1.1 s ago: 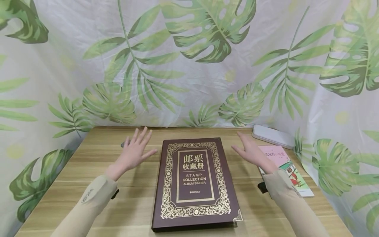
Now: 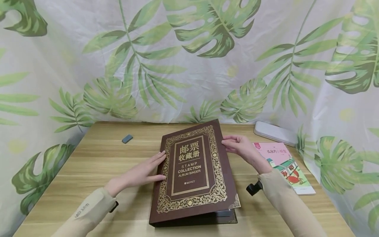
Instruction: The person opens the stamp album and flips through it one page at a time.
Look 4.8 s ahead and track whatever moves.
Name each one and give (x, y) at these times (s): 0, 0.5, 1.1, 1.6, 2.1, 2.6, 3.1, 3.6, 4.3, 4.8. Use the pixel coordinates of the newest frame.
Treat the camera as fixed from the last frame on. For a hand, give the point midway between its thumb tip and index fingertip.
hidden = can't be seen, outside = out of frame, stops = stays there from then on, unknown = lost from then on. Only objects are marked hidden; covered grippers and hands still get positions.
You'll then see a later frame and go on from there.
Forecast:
brown stamp album cover: (191, 169) (172, 162) (149, 157) (117, 165) (100, 177) (114, 184) (117, 185) stops
black stamp sleeve page: (223, 215) (223, 215) (223, 215) (223, 215) (223, 215) (223, 215) (223, 215) (204, 178) (204, 176) (206, 174)
left hand: (160, 164) (153, 142) (148, 120) (103, 127) (70, 156) (86, 170) (97, 178) (99, 181) stops
right hand: (215, 140) (186, 127) (154, 135) (196, 155) (209, 161) (213, 161) (212, 153) (210, 154) (215, 146) (217, 143)

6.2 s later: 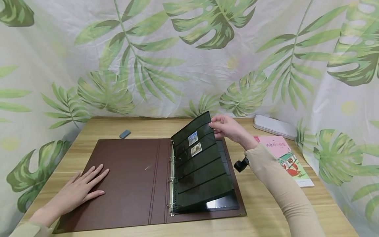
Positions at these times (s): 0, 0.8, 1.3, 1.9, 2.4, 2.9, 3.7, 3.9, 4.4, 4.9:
black stamp sleeve page: (198, 165) (202, 167) (203, 167) (200, 163) (185, 159) (165, 159) (156, 163) (149, 165) (137, 170) (140, 176)
left hand: (102, 180) (102, 180) (102, 179) (101, 180) (102, 168) (135, 146) (144, 140) (136, 140) (110, 154) (103, 167)
right hand: (203, 124) (210, 131) (209, 137) (204, 135) (191, 128) (160, 131) (145, 134) (150, 134) (186, 141) (208, 146)

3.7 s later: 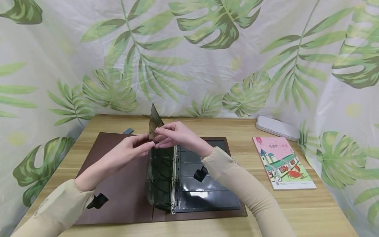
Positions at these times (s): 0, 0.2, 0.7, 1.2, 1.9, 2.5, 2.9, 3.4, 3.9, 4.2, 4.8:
black stamp sleeve page: (159, 161) (153, 163) (141, 167) (144, 174) stops
black stamp sleeve page: (205, 179) (205, 179) (205, 179) (205, 179) (205, 179) (205, 179) (205, 179) (209, 171) stops
left hand: (148, 138) (139, 138) (114, 151) (107, 164) (119, 172) (120, 175) (121, 174) unknown
right hand: (149, 133) (154, 132) (189, 140) (210, 146) (212, 148) (210, 150) (209, 150) (208, 151) (208, 148) (209, 146) (216, 143)

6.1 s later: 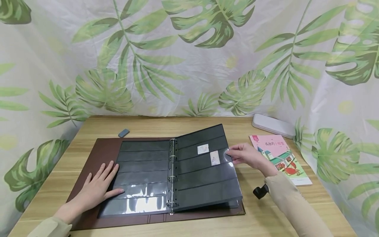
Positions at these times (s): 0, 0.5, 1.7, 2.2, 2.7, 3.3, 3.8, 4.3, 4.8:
black stamp sleeve page: (205, 168) (203, 164) (163, 159) (155, 166) (159, 166) (138, 168) (137, 175) stops
right hand: (219, 153) (215, 143) (157, 134) (146, 139) (147, 138) (178, 143) (202, 143) (205, 147) (206, 148)

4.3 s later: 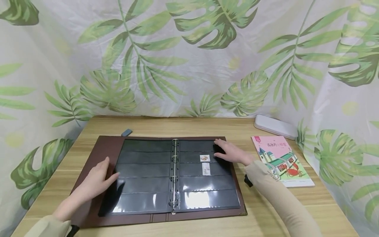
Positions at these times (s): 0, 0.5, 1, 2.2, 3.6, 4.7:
black stamp sleeve page: (205, 174) (205, 174) (205, 174) (205, 174) (206, 171) (204, 163)
left hand: (109, 166) (118, 174) stops
right hand: (207, 147) (208, 148) (207, 151) (208, 151) (217, 152) (215, 138)

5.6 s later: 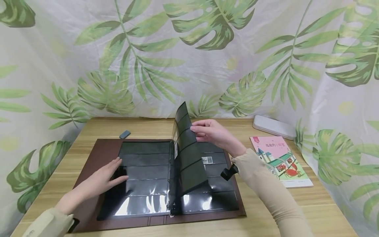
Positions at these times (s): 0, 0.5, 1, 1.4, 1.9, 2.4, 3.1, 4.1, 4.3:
black stamp sleeve page: (187, 158) (164, 162) (157, 171) (153, 169) (138, 170) (137, 176) (140, 178) stops
black stamp sleeve page: (216, 183) (216, 183) (216, 183) (216, 183) (216, 183) (216, 183) (216, 183) (200, 173) (200, 174)
left hand: (120, 168) (145, 147) (151, 148) (143, 147) (115, 150) (107, 162) (117, 173) (122, 182) (122, 181)
right hand: (184, 129) (160, 136) (150, 140) (161, 137) (192, 143) (206, 147) (209, 150) (206, 154) (206, 153)

